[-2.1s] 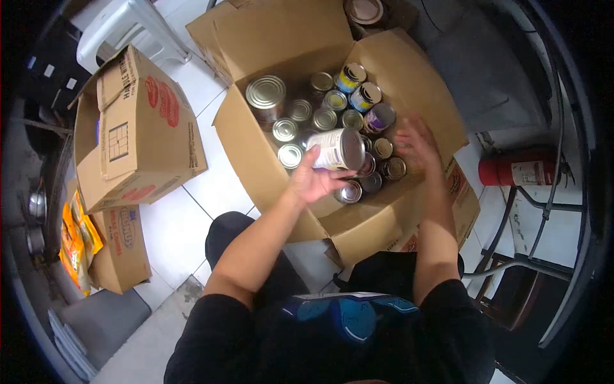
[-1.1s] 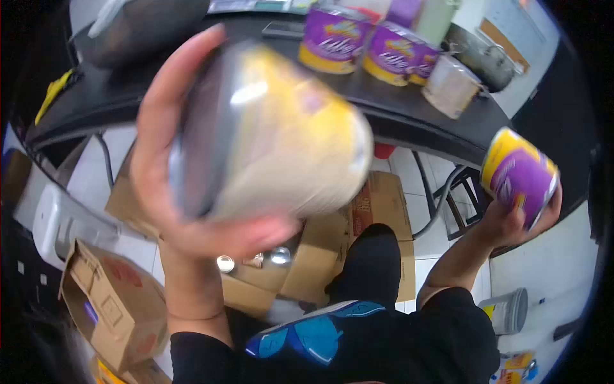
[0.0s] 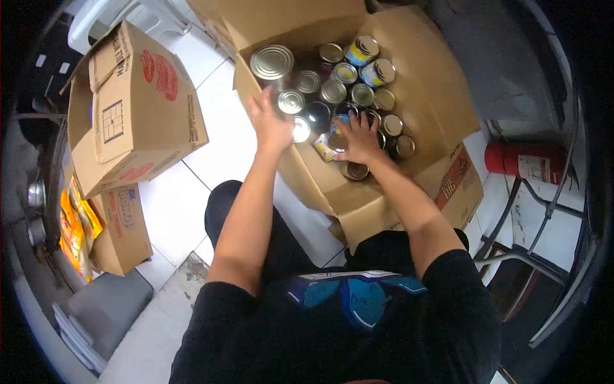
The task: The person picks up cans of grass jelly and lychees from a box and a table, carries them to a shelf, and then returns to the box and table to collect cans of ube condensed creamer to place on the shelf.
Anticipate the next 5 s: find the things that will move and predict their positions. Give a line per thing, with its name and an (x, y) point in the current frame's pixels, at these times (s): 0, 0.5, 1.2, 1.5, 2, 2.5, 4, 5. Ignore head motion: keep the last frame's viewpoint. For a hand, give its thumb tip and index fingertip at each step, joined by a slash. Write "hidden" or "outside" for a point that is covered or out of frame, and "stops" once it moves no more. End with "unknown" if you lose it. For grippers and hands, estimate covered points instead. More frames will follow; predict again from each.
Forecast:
purple and cream ube can: hidden hidden hidden hidden hidden hidden (374, 152) (278, 87)
blue and yellow can: (341, 132) (350, 141) (350, 141) (350, 141) (350, 141) (381, 125) (382, 122) hidden
blue and yellow can: hidden (344, 111) (320, 115) (347, 112) (356, 121) hidden hidden hidden
left hand: (288, 113)/(267, 86) (289, 114)/(270, 86) (286, 115)/(270, 86) (289, 115)/(272, 86) (287, 115)/(271, 87) (290, 115)/(272, 87) (337, 139)/(328, 101) (248, 94)/(285, 79)
right hand: (348, 149)/(346, 115) (356, 100)/(357, 88) (335, 126)/(323, 104) (356, 121)/(357, 95) (330, 183)/(314, 167) (382, 131)/(386, 114) (374, 160)/(378, 138) (378, 108)/(394, 93)

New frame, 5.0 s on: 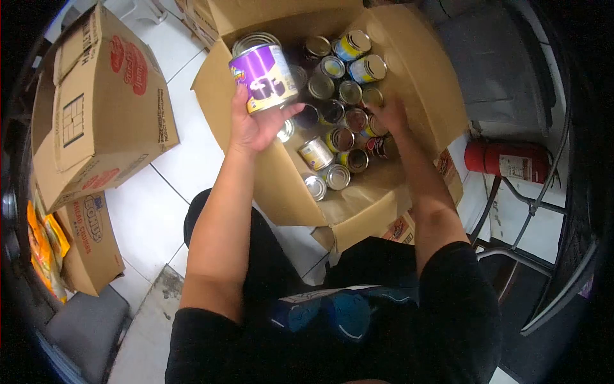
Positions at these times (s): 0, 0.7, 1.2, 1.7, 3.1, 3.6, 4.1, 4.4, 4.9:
purple and cream ube can: (264, 79) (259, 85) (264, 86) (308, 152) hidden hidden hidden hidden hidden
blue and yellow can: (367, 69) (362, 69) (373, 85) (409, 73) hidden hidden hidden hidden hidden
left hand: (233, 84)/(276, 69) (230, 90)/(273, 71) (241, 88)/(275, 71) (271, 155)/(300, 144) unknown
right hand: (368, 107)/(384, 91) (361, 68)/(377, 48) (366, 89)/(377, 67) (348, 116)/(324, 117) unknown

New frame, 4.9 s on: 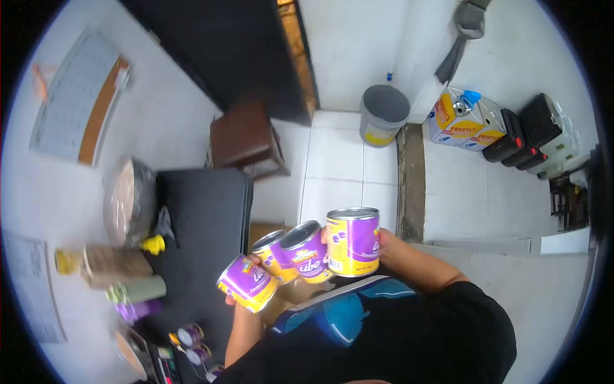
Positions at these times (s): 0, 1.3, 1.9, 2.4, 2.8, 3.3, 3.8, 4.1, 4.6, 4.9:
purple and yellow ube can: (248, 283) (564, 110) hidden hidden hidden hidden hidden hidden hidden hidden
purple and yellow ube can: (353, 242) (577, 183) hidden hidden hidden hidden hidden hidden hidden hidden
purple and yellow ube can: (276, 255) (569, 132) hidden hidden hidden hidden hidden hidden hidden hidden
purple and yellow ube can: (308, 252) (579, 150) hidden hidden hidden hidden hidden hidden hidden hidden
left hand: (227, 301)/(254, 261) (560, 92)/(567, 117) unknown
right hand: (387, 238)/(322, 228) (589, 192)/(584, 164) unknown

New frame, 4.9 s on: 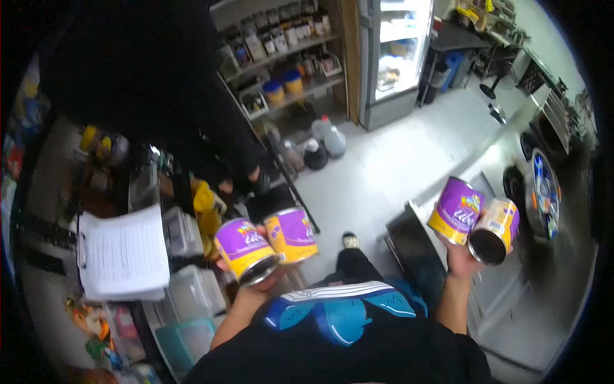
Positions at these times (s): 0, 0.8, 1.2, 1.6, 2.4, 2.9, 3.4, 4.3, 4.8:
purple and yellow ube can: (247, 252) (276, 47) (260, 37) (268, 26) (274, 5) (261, 14) outside outside outside
purple and yellow ube can: (493, 231) (418, 32) outside outside outside outside outside outside hidden
purple and yellow ube can: (292, 235) (301, 48) (280, 35) (276, 23) (281, 4) (269, 12) outside outside outside
purple and yellow ube can: (457, 210) (372, 7) outside outside outside outside outside outside hidden
left hand: (212, 265)/(260, 228) (255, 55)/(286, 49) (244, 46)/(265, 37) (264, 30)/(262, 25) (268, 10)/(269, 4) (256, 19)/(257, 14) outside outside outside
right hand: (507, 249)/(483, 207) (421, 18)/(389, 6) outside outside outside outside outside outside outside

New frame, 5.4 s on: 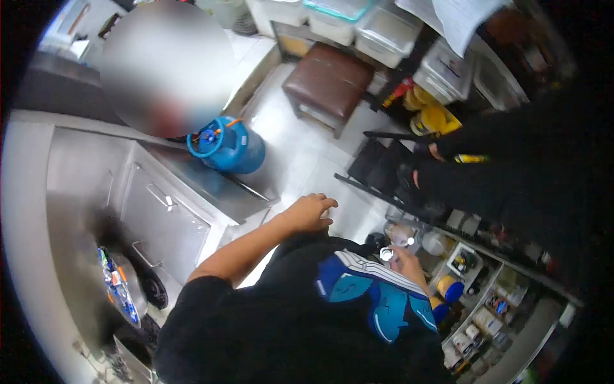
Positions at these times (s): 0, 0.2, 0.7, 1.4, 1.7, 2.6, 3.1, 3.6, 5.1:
purple and cream ube can: hidden hidden hidden hidden hidden hidden (61, 59) (61, 59) (55, 80)
left hand: (329, 223)/(336, 206) (290, 197)/(291, 179) (240, 133)/(232, 125) (178, 42)/(176, 50) (146, 26)/(147, 35) (123, 38)/(124, 45) (103, 28)/(103, 31) (102, 36)/(102, 40) (59, 81)/(55, 85)
right hand: (392, 262)/(394, 248) (372, 203)/(370, 188) (309, 61)/(303, 57) (164, 5)/(161, 6) outside outside outside (102, 1)/(100, 2) (70, 52)/(69, 54)

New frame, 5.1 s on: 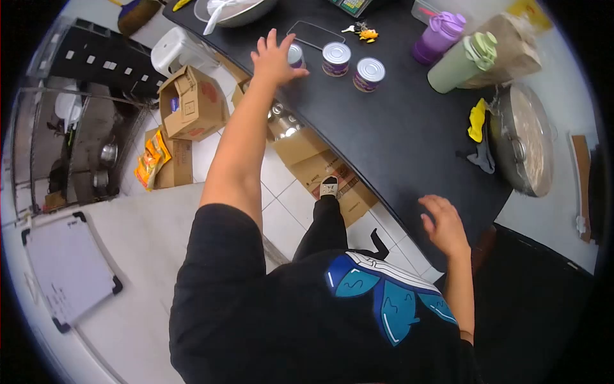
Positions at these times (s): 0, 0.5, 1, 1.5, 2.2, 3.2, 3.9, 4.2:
purple and cream ube can: (294, 58) (306, 47) (316, 80) (339, 116) (351, 109) stops
purple and yellow ube can: (336, 60) (336, 60) (365, 72) (383, 107) hidden hidden (380, 107) (380, 107)
purple and yellow ube can: (368, 75) (365, 72) (379, 94) (396, 127) hidden hidden (402, 130) (402, 130)
purple and yellow ube can: hidden hidden hidden hidden (282, 125) (266, 127) (296, 171) (381, 192)
left hand: (303, 73)/(291, 38) (339, 69)/(326, 35) (361, 87)/(352, 58) (380, 126)/(376, 93) (264, 209)/(250, 204) (260, 193)/(245, 183) (298, 191)/(290, 155) (357, 206)/(355, 166)
right hand: (427, 214)/(426, 199) (364, 80)/(368, 52) (371, 97)/(378, 73) (393, 132)/(399, 102) (280, 130)/(285, 122) (268, 113)/(262, 127) (288, 179)/(302, 154) (375, 201)/(392, 174)

